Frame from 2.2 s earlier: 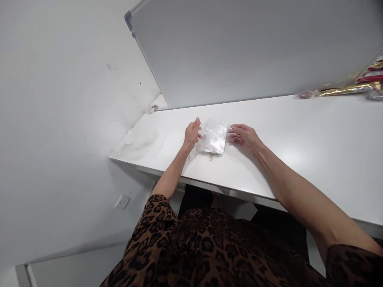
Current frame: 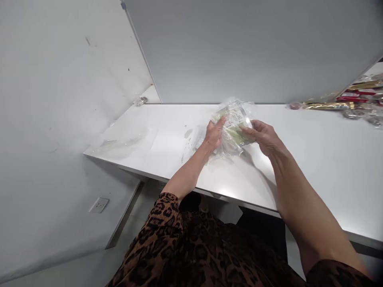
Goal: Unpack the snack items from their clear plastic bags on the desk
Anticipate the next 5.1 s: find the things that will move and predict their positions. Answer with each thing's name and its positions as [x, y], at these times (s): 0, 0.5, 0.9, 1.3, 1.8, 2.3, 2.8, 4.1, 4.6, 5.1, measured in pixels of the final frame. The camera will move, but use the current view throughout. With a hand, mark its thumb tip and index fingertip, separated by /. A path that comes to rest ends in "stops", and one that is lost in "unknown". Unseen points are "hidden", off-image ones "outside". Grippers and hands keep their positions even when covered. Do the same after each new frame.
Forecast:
silver foil pouch with green label: [235, 130] [261, 113] [270, 110] [281, 106] [248, 128] [226, 134] [242, 131] [230, 129] [235, 136] [235, 134]
large clear plastic bag: [233, 124] [247, 120] [251, 111] [256, 101] [221, 114] [217, 137] [237, 135] [230, 146] [241, 154] [227, 130]
purple and silver foil pouches: hidden hidden [199, 142] [191, 139] stops
crinkled clear plastic bag: [194, 141] [198, 143] [192, 141] [181, 141] stops
right hand: [243, 124]/[246, 126] [266, 119]/[274, 116] unknown

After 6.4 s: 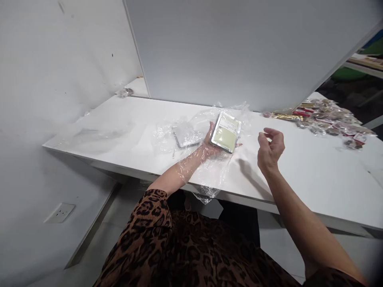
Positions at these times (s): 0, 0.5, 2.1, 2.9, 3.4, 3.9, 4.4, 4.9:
silver foil pouch with green label: [226, 132] [228, 137] [243, 147] [231, 169] [241, 163] stops
large clear plastic bag: [209, 151] [209, 151] [230, 154] [228, 70] [221, 136] [212, 172] [84, 99] [103, 123]
left hand: [211, 121]/[238, 127] [219, 122]/[243, 129] [239, 112]/[247, 113] [201, 65]/[229, 51] [210, 90]/[232, 93] [216, 172]/[213, 142] [77, 110]/[68, 102] [114, 133]/[108, 131]
right hand: [258, 134]/[261, 132] [227, 135]/[231, 135] [248, 148]/[250, 136] [216, 155]/[223, 132] [222, 150]/[232, 123] unknown

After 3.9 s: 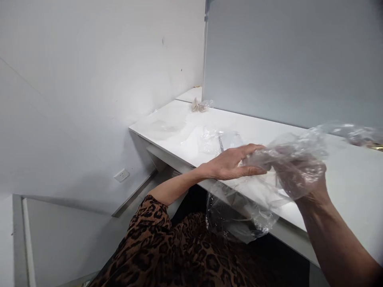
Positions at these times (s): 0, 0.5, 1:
large clear plastic bag: [263, 175] [164, 98] [166, 117]
left hand: [270, 174]/[270, 149] [159, 105]/[155, 99] [171, 126]/[167, 123]

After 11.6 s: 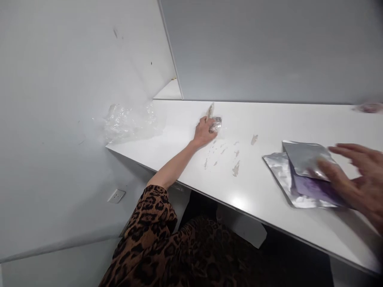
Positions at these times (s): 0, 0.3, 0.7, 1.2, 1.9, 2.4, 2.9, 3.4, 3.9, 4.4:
purple and silver foil pouches: hidden [327, 169] outside stops
small plastic-wrapped snack cup: [215, 124] [243, 140] [256, 149] [256, 150] [293, 122] [292, 137] [280, 138] [272, 139] [262, 135] [270, 155]
clear plastic wrap: [215, 126] [245, 141] [257, 151] [254, 153] [293, 109] [308, 124] [313, 127] [324, 123] [297, 126] [286, 171]
beige snack in clear packet: [209, 112] [236, 125] [254, 129] [233, 128] stops
left hand: [214, 134]/[216, 122] [241, 151]/[242, 136] [255, 141]/[255, 139] [225, 131]/[229, 125] [282, 125]/[279, 123] [281, 129]/[277, 126] [269, 129]/[269, 127] [271, 126]/[272, 126] [250, 127]/[261, 123] [272, 130]/[272, 140]

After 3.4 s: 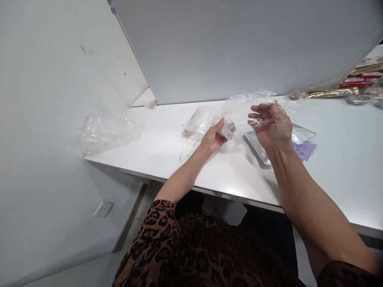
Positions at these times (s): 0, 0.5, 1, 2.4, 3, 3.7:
small plastic-wrapped snack cup: [227, 129] [221, 127] [230, 142] [233, 141] [231, 138] [236, 142]
clear plastic wrap: [254, 112] [241, 116] [239, 152] [263, 142] [229, 173] [229, 155]
left hand: [224, 119]/[226, 119] [211, 122]/[218, 118] [227, 122]/[228, 130] [229, 131]/[234, 128] [228, 124]/[236, 124] [244, 135]/[246, 130]
right hand: [270, 98]/[261, 108] [267, 105]/[272, 106] [231, 128]/[233, 122] [267, 124]/[269, 127] [250, 172]/[237, 155] unknown

